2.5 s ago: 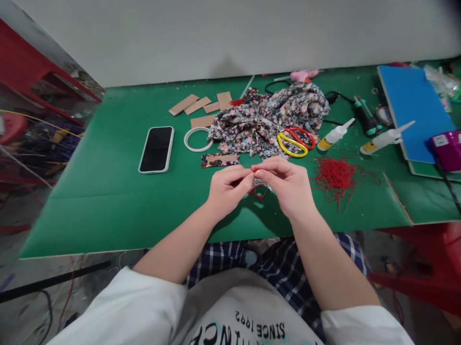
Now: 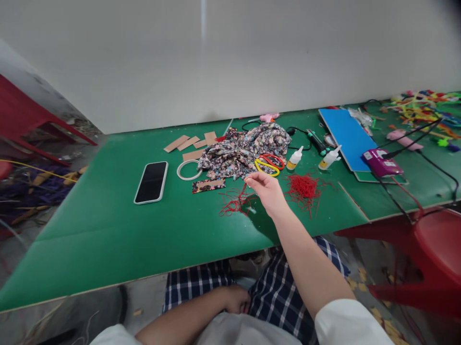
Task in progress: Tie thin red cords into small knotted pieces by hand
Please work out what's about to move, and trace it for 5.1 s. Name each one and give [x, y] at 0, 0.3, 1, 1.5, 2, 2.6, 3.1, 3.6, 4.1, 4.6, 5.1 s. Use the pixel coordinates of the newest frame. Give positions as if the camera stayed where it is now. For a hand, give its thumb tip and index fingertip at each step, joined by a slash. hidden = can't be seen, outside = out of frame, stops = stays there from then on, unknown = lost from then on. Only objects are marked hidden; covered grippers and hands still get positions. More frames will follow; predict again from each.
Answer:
small bundle of thin red cords: [243, 191] [244, 191] [249, 193] [249, 188] [257, 180] [253, 181] [248, 187] [247, 187] [246, 191] stops
left hand: [239, 319]/[243, 321] [238, 321]/[241, 324] [225, 188]/[231, 185] [250, 183]/[251, 184] [254, 190]/[256, 192] [248, 184]/[250, 172] [248, 184]/[249, 183] [246, 185]/[248, 187] [248, 187]/[250, 188] [251, 189]/[252, 190] [251, 190]/[252, 191]
right hand: [245, 179]/[245, 180] [246, 179]/[246, 179] [247, 177]/[249, 180] [248, 175]/[248, 177] [264, 162]/[265, 167] [252, 173]/[253, 175] [246, 178]/[246, 180] [243, 184]/[242, 179] [245, 187]/[249, 185] [245, 189]/[257, 189] [243, 187]/[256, 187]

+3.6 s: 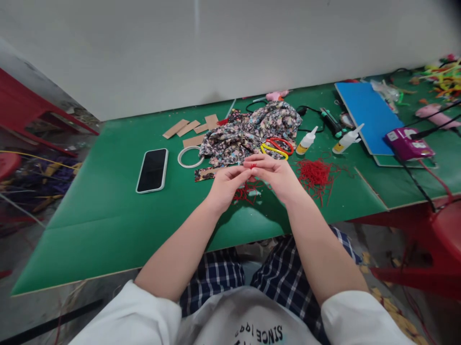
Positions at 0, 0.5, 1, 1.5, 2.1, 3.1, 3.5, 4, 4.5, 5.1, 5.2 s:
small bundle of thin red cords: [253, 173] [253, 179] [255, 181] [253, 182] [262, 170] [282, 166] [290, 166] [265, 178] [261, 177] [260, 171] [259, 172]
left hand: [252, 171]/[254, 174] [255, 174]/[256, 174] [258, 176]/[259, 177] [258, 177]/[259, 179] [256, 178]/[256, 182] [254, 184]/[258, 174] [241, 185]/[244, 177] [260, 176]/[263, 159] [265, 172]/[265, 176] [260, 169]/[258, 177] [258, 168]/[257, 176]
right hand: [249, 171]/[248, 165] [251, 174]/[255, 172] [252, 176]/[265, 176] [249, 173]/[264, 173] [270, 157]/[284, 160] [299, 143]/[310, 152] [300, 144]/[309, 153] [262, 168]/[273, 169] [258, 172]/[268, 173] [270, 167]/[268, 156] [269, 168]/[267, 156]

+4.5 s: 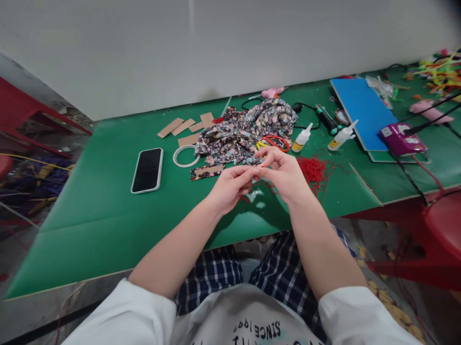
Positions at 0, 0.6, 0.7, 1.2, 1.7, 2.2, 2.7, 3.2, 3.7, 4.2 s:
small bundle of thin red cords: [256, 174] [255, 169] stops
left hand: [259, 170]/[260, 174] [254, 167]/[253, 175] [252, 166]/[252, 173] [251, 169]/[251, 172] [250, 166]/[249, 169] [248, 164]/[247, 166] [251, 167]/[250, 170] [253, 167]/[251, 167] stops
right hand: [252, 170]/[262, 171] [264, 164]/[262, 154] [263, 166]/[261, 154] [251, 173]/[252, 164] [257, 162]/[255, 161] [258, 161]/[254, 162] [255, 164]/[255, 165] [257, 163]/[258, 163] [260, 158]/[255, 155] [252, 168]/[254, 162]

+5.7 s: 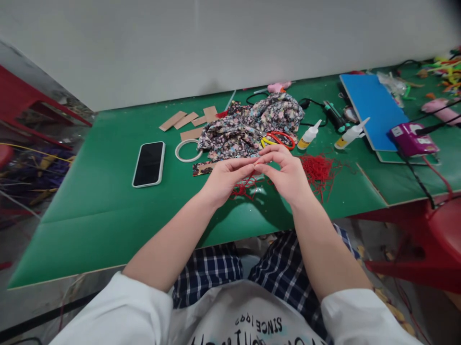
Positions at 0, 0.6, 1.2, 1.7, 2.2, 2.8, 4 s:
small bundle of thin red cords: [253, 175] [253, 177] [268, 170] [274, 169] [271, 170] [246, 179] [237, 180]
loose tangle of thin red cords: [243, 190] [243, 190] [243, 190] [245, 186] [248, 183] [239, 184] [231, 187]
left hand: [257, 166]/[260, 160] [255, 171]/[255, 173] [223, 183]/[226, 177] [230, 196]/[230, 195] [231, 170]/[232, 168] [231, 172]/[226, 159] [236, 173]/[237, 176]
right hand: [255, 166]/[255, 166] [252, 168]/[253, 168] [267, 156]/[271, 156] [275, 151]/[279, 153] [273, 153]/[277, 153] [244, 170]/[246, 170] [237, 175]/[237, 175]

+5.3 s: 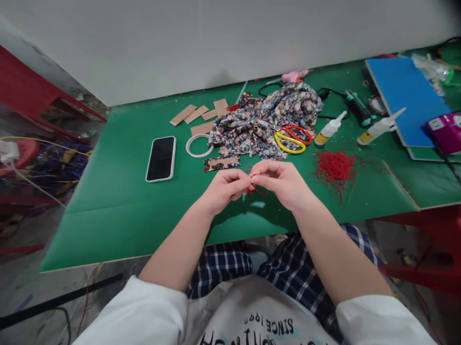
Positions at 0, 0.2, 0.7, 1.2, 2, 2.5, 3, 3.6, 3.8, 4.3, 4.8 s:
small bundle of thin red cords: [251, 182] [251, 184] [261, 177] [261, 180] [275, 166] [310, 160] [319, 157] [325, 152] [326, 152] [332, 151] [316, 153]
loose tangle of thin red cords: [250, 191] [250, 193] [250, 185] [253, 185] [257, 184] [269, 181] [264, 185] [257, 186] [247, 180] [247, 180] [265, 185]
left hand: [252, 179]/[249, 189] [253, 181]/[250, 190] [251, 171]/[252, 172] [256, 175]/[267, 171] [256, 174]/[259, 172] [271, 172]/[275, 169] [274, 167]/[270, 170] [274, 161]/[269, 159] [297, 175]/[285, 173] [293, 173]/[290, 175] [287, 148]/[281, 151]
right hand: [251, 180]/[254, 179] [251, 181]/[253, 181] [264, 164]/[264, 165] [264, 160]/[264, 163] [285, 148]/[283, 150] [331, 132]/[327, 134] [338, 130]/[333, 133] [343, 127]/[336, 130] [346, 126]/[337, 130] [352, 124]/[342, 128] [323, 136]/[315, 141]

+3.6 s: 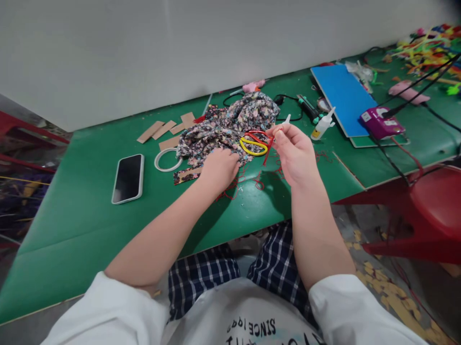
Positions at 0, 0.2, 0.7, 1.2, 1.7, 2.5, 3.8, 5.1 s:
small bundle of thin red cords: [268, 152] [270, 152] [274, 151] [259, 155] [230, 169] [228, 172] [234, 166] [233, 172]
loose tangle of thin red cords: [227, 192] [217, 187] [217, 187] [228, 190] [226, 192] [228, 190] hidden [228, 192]
left hand: [239, 165]/[235, 164] [262, 175]/[252, 175] [258, 174]/[257, 176] [237, 153]/[234, 156] [226, 162]/[225, 165] [225, 164]/[225, 164] [229, 168]/[231, 169] [232, 166]/[228, 167]
right hand: [274, 131]/[274, 133] [277, 129]/[275, 132] [281, 127]/[278, 131] [258, 140]/[258, 144] [231, 158]/[231, 161] [230, 164]/[229, 166] [237, 158]/[238, 158] [235, 163]/[235, 163]

